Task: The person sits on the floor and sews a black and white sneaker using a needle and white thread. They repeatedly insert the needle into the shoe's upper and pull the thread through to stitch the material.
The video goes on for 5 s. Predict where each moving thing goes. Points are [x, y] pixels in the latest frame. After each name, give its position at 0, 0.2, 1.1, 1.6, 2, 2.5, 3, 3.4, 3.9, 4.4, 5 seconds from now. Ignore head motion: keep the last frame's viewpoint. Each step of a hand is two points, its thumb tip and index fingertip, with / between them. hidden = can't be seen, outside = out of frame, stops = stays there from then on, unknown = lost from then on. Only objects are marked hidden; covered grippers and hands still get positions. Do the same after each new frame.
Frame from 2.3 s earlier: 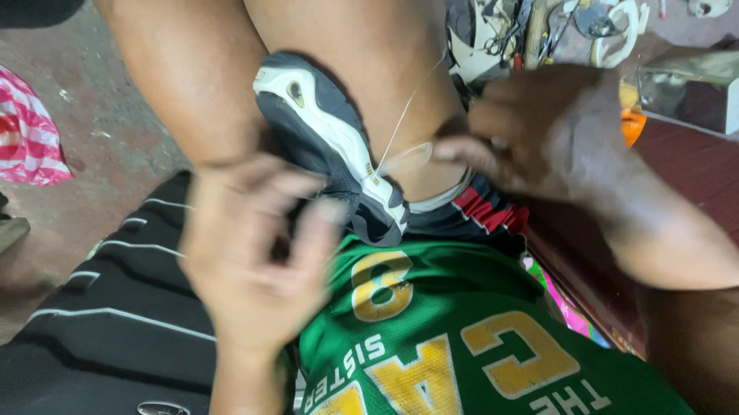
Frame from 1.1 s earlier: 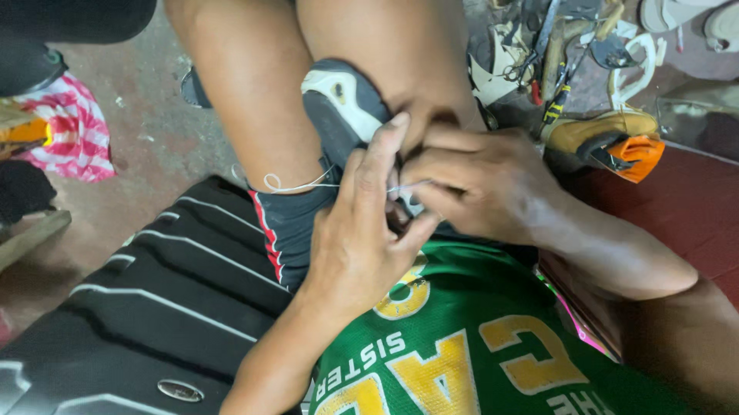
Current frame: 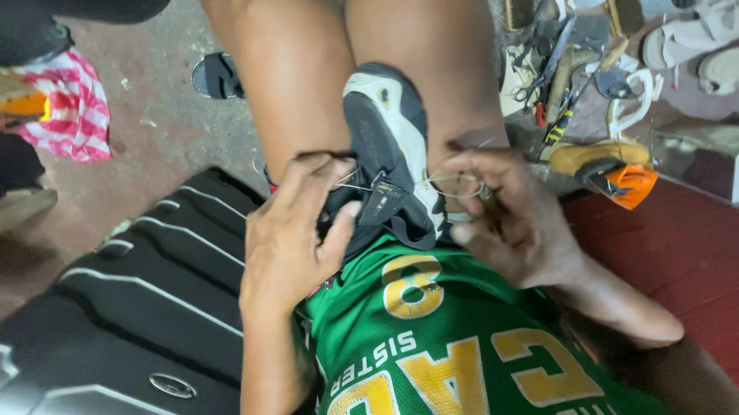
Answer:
black and white sandal-style shoe: [393, 159] [391, 154] [379, 154] [379, 158] [384, 157] [424, 145] [442, 168] [408, 163] [397, 156] [396, 157] [395, 150]
sewing awl needle with wooden handle: [476, 190] [449, 195] [435, 184] [461, 195] [440, 187] [473, 165] [510, 140] [543, 117] [442, 192] [437, 188] [446, 172]
white thread: [352, 184] [357, 194] [296, 179] [330, 143] [339, 133] [345, 119] [369, 134] [338, 150] [319, 122] [318, 123] [315, 118]
left hand: [352, 207]/[340, 165] [369, 194]/[341, 194] [226, 159]/[200, 170] [362, 198]/[340, 194] [329, 177]/[313, 196] [407, 184]/[392, 161] [421, 194]/[408, 182] [286, 161]/[261, 147] [386, 192]/[371, 165] [384, 191]/[369, 164] [390, 186]/[372, 156]
right hand: [454, 230]/[459, 161] [404, 231]/[428, 163] [401, 207]/[414, 152] [440, 239]/[445, 140] [424, 208]/[436, 174] unknown

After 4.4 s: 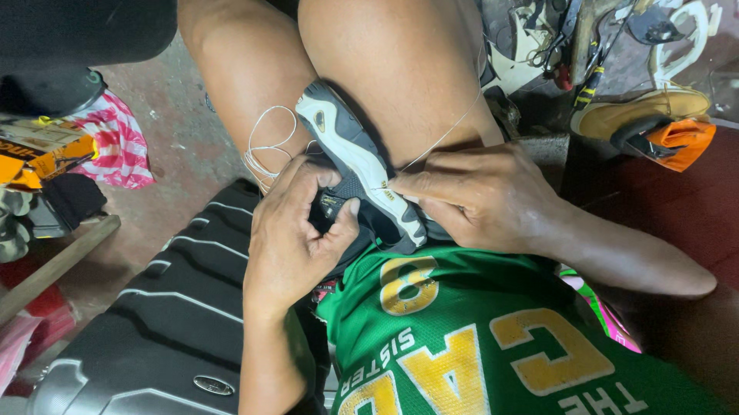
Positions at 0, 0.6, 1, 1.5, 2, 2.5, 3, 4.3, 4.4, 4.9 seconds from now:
black and white sandal-style shoe: [360, 169] [357, 163] [357, 164] [357, 156] [399, 184] [453, 185] [465, 178] [424, 166] [414, 166] [379, 162]
sewing awl needle with wooden handle: [410, 195] [413, 180] [417, 181] [408, 189] [472, 179] hidden hidden [495, 142] [491, 143] [405, 185]
white thread: [273, 150] [269, 144] [274, 147] [274, 149] [279, 172] [367, 190] [370, 233] [439, 232] [425, 224] [350, 200]
left hand: [354, 205]/[330, 182] [359, 199]/[334, 173] [360, 208]/[334, 177] [364, 202]/[339, 172] [286, 219]/[266, 220] [476, 287]/[423, 260] [534, 331]/[450, 278] [502, 243]/[364, 165] [470, 233]/[348, 155] [378, 199]/[353, 175]
right hand: [423, 198]/[400, 182] [407, 182]/[401, 174] [391, 189]/[406, 179] [382, 189]/[405, 177] [446, 204]/[448, 191] [507, 197]/[481, 158] [480, 172]/[477, 102] [483, 165]/[484, 151] [464, 167]/[481, 153] [407, 199]/[435, 181]

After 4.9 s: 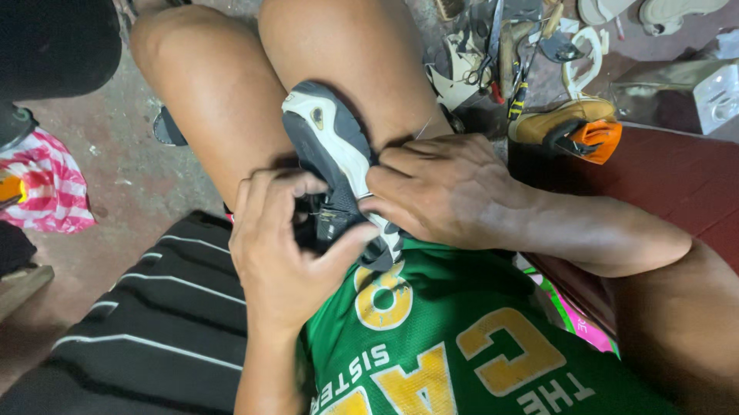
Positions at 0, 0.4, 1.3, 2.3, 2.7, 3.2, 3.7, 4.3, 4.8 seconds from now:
black and white sandal-style shoe: [341, 175] [335, 174] [326, 172] [323, 176] [321, 173] [324, 178] [321, 173] [324, 164] [341, 185]
sewing awl needle with wooden handle: [367, 196] [363, 194] [352, 188] [358, 192] [361, 194] [364, 197] [361, 197] hidden hidden
white thread: [314, 214] [419, 132] [426, 122] [427, 134] [419, 134] [430, 127] [431, 123] [366, 182] [309, 233]
left hand: [342, 212]/[316, 189] [337, 200]/[316, 194] [325, 195]/[304, 188] [318, 206]/[292, 188] [315, 201]/[291, 184] [323, 220]/[293, 188] [326, 217]/[297, 187] [330, 212]/[303, 180] [370, 277]/[358, 245]
right hand: [371, 210]/[395, 190] [358, 211]/[398, 195] [368, 198]/[389, 186] [387, 211]/[361, 194] [391, 212]/[358, 193] [366, 202]/[378, 194] [362, 201]/[386, 196] [358, 200]/[381, 195] [393, 223]/[397, 207]

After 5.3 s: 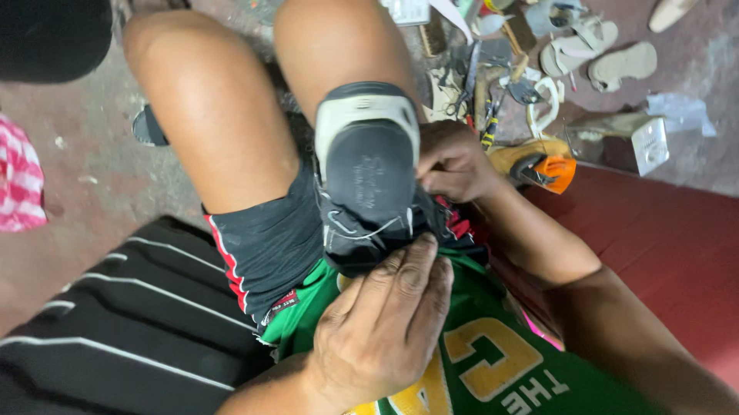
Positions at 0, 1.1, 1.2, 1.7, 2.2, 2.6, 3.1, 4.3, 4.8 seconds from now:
black and white sandal-style shoe: [372, 179] [329, 158] [326, 159] [322, 153] [332, 151] [336, 156] [338, 134] [346, 130] [355, 138]
sewing awl needle with wooden handle: hidden [365, 176] [365, 175] [366, 170] [367, 165] [382, 163] [371, 150] [409, 162] [407, 188]
white thread: [364, 233] [303, 179] [307, 183] [305, 189] [327, 183] [334, 181] [315, 158] [399, 165] [393, 186]
left hand: [431, 285]/[436, 258] [291, 179]/[301, 173] [295, 183]/[300, 173] [304, 193]/[304, 180] [320, 190]/[318, 181] [326, 184]/[320, 183] [348, 156]/[290, 103] [398, 172]/[388, 146] [368, 184]/[361, 149]
right hand: [419, 186]/[417, 179] [368, 180]/[367, 174] [368, 184]/[364, 173] [385, 179]/[365, 170] [369, 176]/[395, 159] [371, 180]/[418, 163] [390, 164]/[394, 143] [414, 168]/[444, 154] [407, 194]/[413, 185]

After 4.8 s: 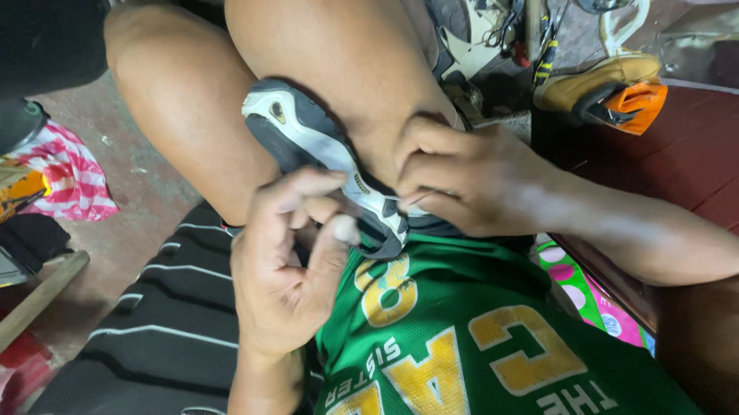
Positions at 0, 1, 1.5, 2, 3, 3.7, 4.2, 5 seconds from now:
black and white sandal-style shoe: [326, 165] [333, 168] [323, 181] [321, 177] [328, 172] [329, 174] [331, 181] [327, 191]
sewing awl needle with wooden handle: [406, 199] [412, 193] [415, 189] [398, 193] hidden [452, 162] hidden hidden
white thread: [390, 198] [411, 148] [371, 191] [320, 206] [306, 211] [382, 186] [414, 115] [376, 182]
left hand: [349, 215]/[334, 179] [401, 227]/[326, 132] [291, 233]/[285, 202] [304, 214]/[280, 221] [317, 211]/[292, 205] [309, 214]/[301, 193] [328, 221]/[291, 231] [321, 217]/[292, 213]
right hand: [406, 206]/[413, 195] [509, 128]/[488, 100] [413, 213]/[381, 159] [362, 230]/[358, 161] [415, 241]/[396, 142] [410, 177]/[426, 175] [364, 183]/[385, 192] [430, 151]/[398, 154]

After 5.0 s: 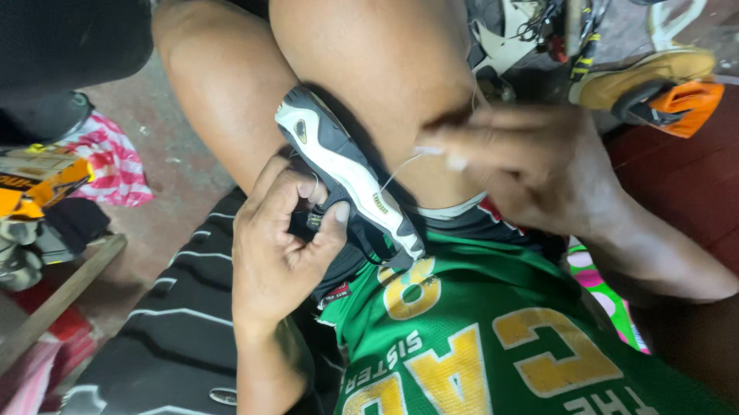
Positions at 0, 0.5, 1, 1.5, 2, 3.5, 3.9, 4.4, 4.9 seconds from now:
black and white sandal-style shoe: [350, 179] [348, 176] [342, 170] [336, 179] [341, 173] [384, 172] [354, 166] [343, 169] [343, 171]
sewing awl needle with wooden handle: hidden [397, 193] [388, 193] [379, 193] hidden [468, 145] [425, 166] [412, 179] [406, 175]
white thread: [398, 171] [313, 188] [301, 170] [304, 191] [278, 163] [263, 224] [327, 207] [316, 192] [308, 199]
left hand: [342, 204]/[315, 199] [345, 204]/[315, 201] [344, 202]/[313, 184] [342, 219]/[314, 194] [352, 215]/[319, 194] [410, 261]/[394, 249] [336, 212]/[324, 194] [341, 214]/[312, 170] [323, 211]/[309, 180]
right hand: [455, 140]/[421, 142] [418, 199]/[388, 181] [405, 193]/[386, 181] [383, 200]/[410, 187] [376, 201]/[414, 193] [437, 183]/[450, 158] [406, 173]/[406, 168] [378, 179]/[406, 178] [375, 183]/[388, 175]

